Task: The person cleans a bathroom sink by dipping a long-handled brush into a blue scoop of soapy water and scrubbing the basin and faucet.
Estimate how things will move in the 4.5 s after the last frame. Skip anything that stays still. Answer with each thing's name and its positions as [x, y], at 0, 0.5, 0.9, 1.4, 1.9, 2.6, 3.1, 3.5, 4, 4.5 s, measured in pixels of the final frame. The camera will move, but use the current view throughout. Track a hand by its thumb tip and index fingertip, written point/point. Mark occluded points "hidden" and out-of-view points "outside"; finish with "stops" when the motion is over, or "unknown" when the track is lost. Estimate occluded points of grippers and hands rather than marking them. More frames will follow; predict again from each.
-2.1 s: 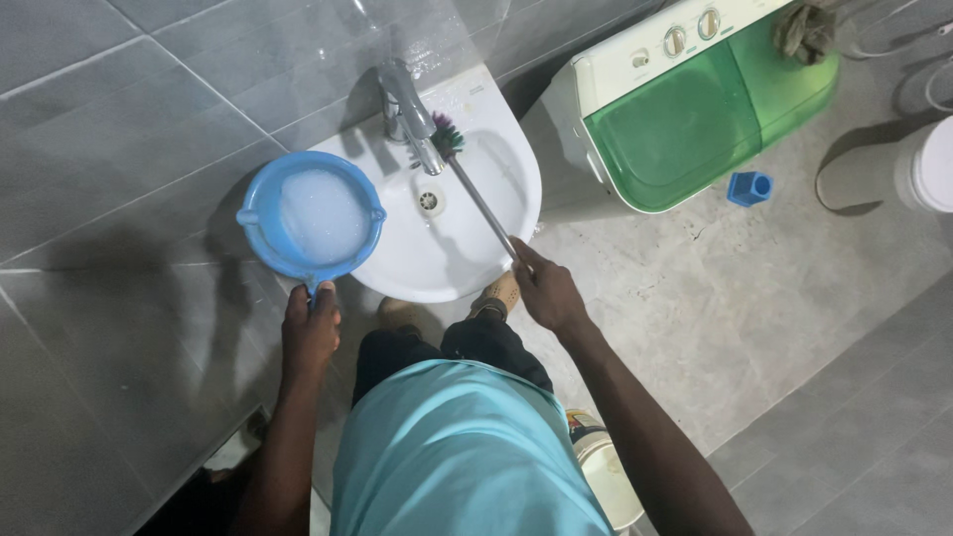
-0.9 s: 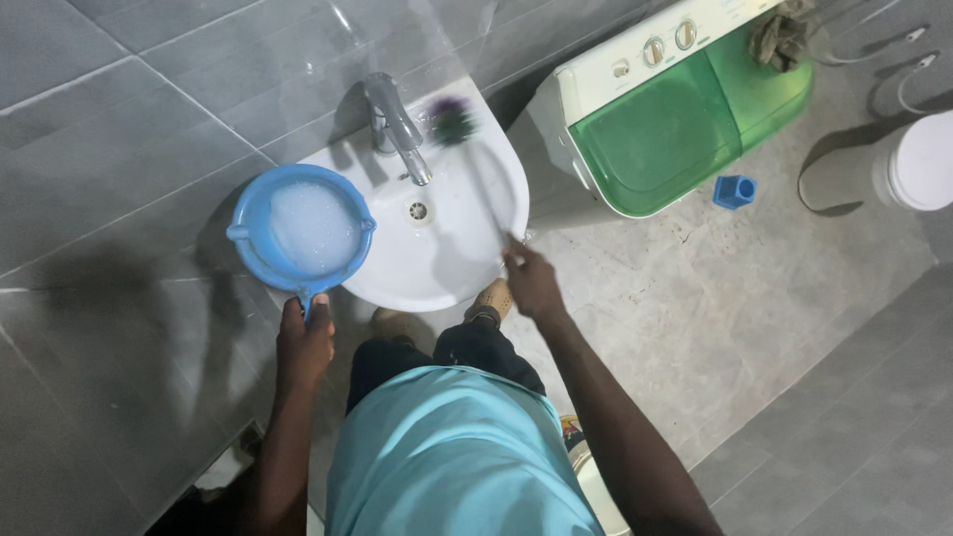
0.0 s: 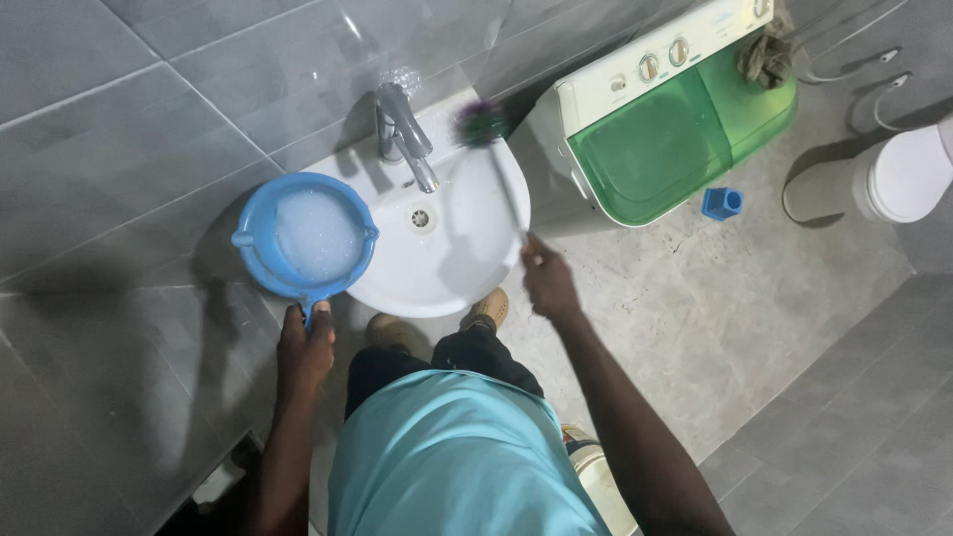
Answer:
blue plastic water scoop: [305, 237] [306, 238] [297, 238] [298, 249] [283, 258] [289, 249] [299, 235] [316, 228] [321, 227] [312, 228]
long-handled brush with purple-green bristles: [503, 182] [506, 184] [509, 180] [497, 185] [501, 174] [463, 196] [462, 194] [500, 172] [494, 180] [483, 190]
left hand: [324, 304]/[322, 319] [322, 306]/[321, 316] [319, 306]/[317, 319] [324, 312]/[323, 328] [321, 317]/[323, 329] [324, 310]/[326, 322] [328, 300]/[335, 311] stops
right hand: [524, 254]/[525, 237] [523, 256]/[525, 241] [527, 253]/[528, 239] [519, 253]/[519, 242] [528, 250]/[522, 245] [506, 259]/[504, 244] [502, 257]/[500, 243] [518, 238]/[518, 229] [511, 248]/[513, 240] [504, 259]/[504, 250]

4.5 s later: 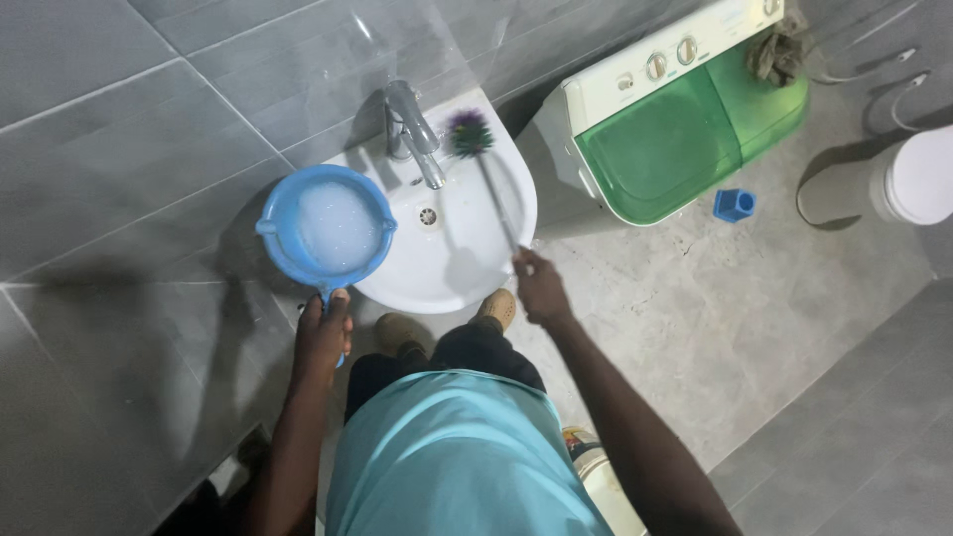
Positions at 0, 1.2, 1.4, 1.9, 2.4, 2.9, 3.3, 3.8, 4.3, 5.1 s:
blue plastic water scoop: [326, 226] [311, 269] [279, 245] [283, 251] [297, 247] [307, 251] [312, 256] [309, 256] [292, 265] [406, 131]
long-handled brush with purple-green bristles: [493, 192] [469, 209] [518, 190] [475, 204] [469, 199] [466, 206] [461, 206] [467, 198] [472, 195] [509, 180]
left hand: [343, 294]/[347, 308] [361, 354]/[361, 341] [350, 342]/[339, 329] [351, 341]/[342, 328] [345, 333]/[347, 336] [345, 324]/[345, 325] [344, 326]/[348, 328] [342, 327]/[343, 329] [334, 343]/[330, 333] [466, 262]/[444, 234]
right hand: [513, 259]/[513, 251] [511, 265]/[510, 255] [543, 263]/[546, 238] [519, 274]/[510, 238] [519, 263]/[509, 228] [508, 267]/[502, 242] [503, 267]/[498, 238] [514, 261]/[507, 229] [515, 259]/[511, 229] [540, 245]/[538, 216]

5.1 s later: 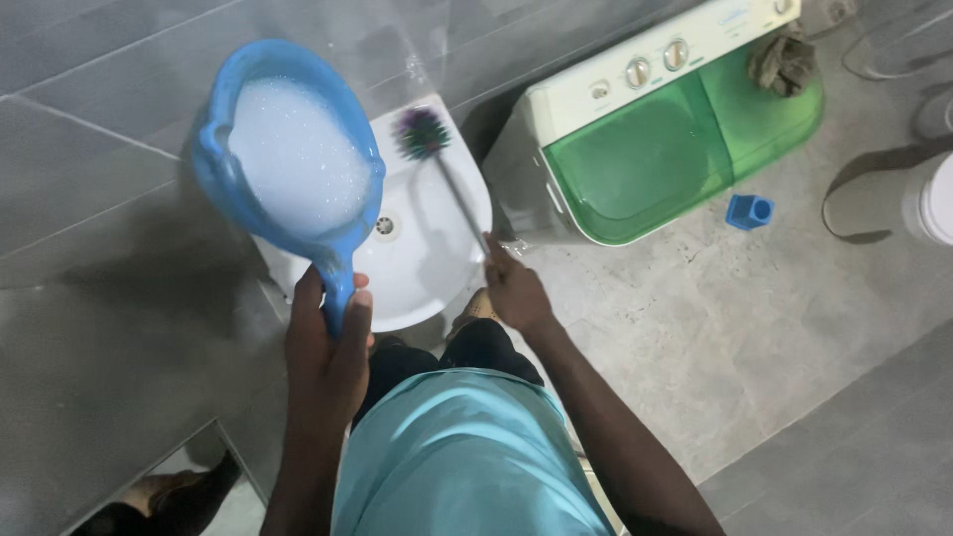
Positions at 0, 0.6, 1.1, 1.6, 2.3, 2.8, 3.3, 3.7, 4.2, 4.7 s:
blue plastic water scoop: [289, 153] [353, 94] [408, 89] [454, 100] [439, 94] [381, 97] [247, 223] [275, 226] [305, 204] [300, 210]
long-handled brush with purple-green bristles: [456, 192] [444, 201] [456, 191] [468, 198] [499, 190] [497, 183] [484, 173] [472, 180] [491, 175] [496, 166]
left hand: [361, 296]/[345, 263] [420, 224]/[389, 185] [416, 224]/[398, 173] [423, 227]/[421, 170] [409, 234]/[401, 171] [398, 250]/[379, 202] [295, 317]/[292, 306] [298, 299]/[300, 300] [319, 278]/[324, 278] [317, 284]/[328, 288]
right hand: [487, 261]/[488, 230] [486, 265]/[483, 236] [502, 259]/[496, 227] [504, 263]/[503, 234] [526, 266]/[529, 235] [527, 271]/[522, 230] [515, 265]/[508, 224] [507, 263]/[502, 224] [525, 255]/[520, 221] [526, 249]/[525, 218]

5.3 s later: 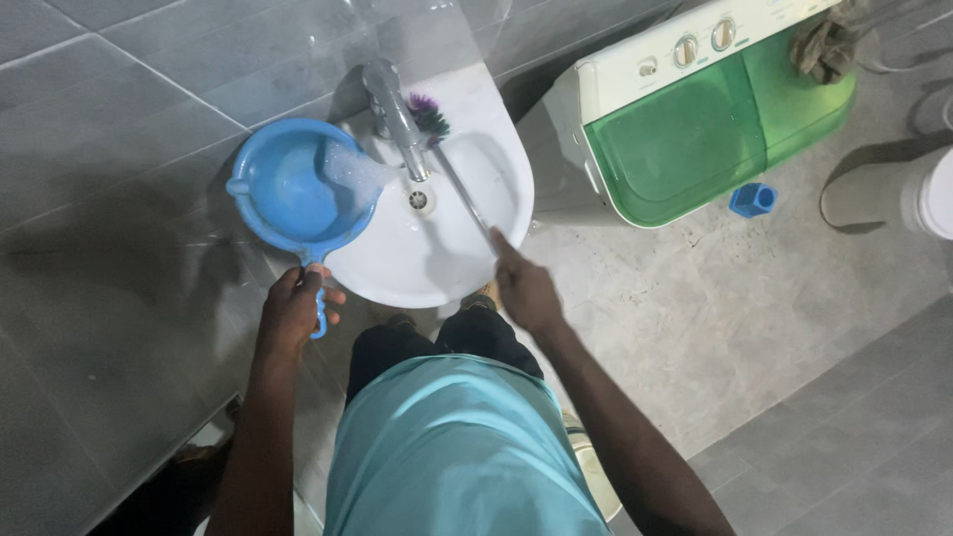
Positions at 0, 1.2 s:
long-handled brush with purple-green bristles: [459, 183] [480, 184]

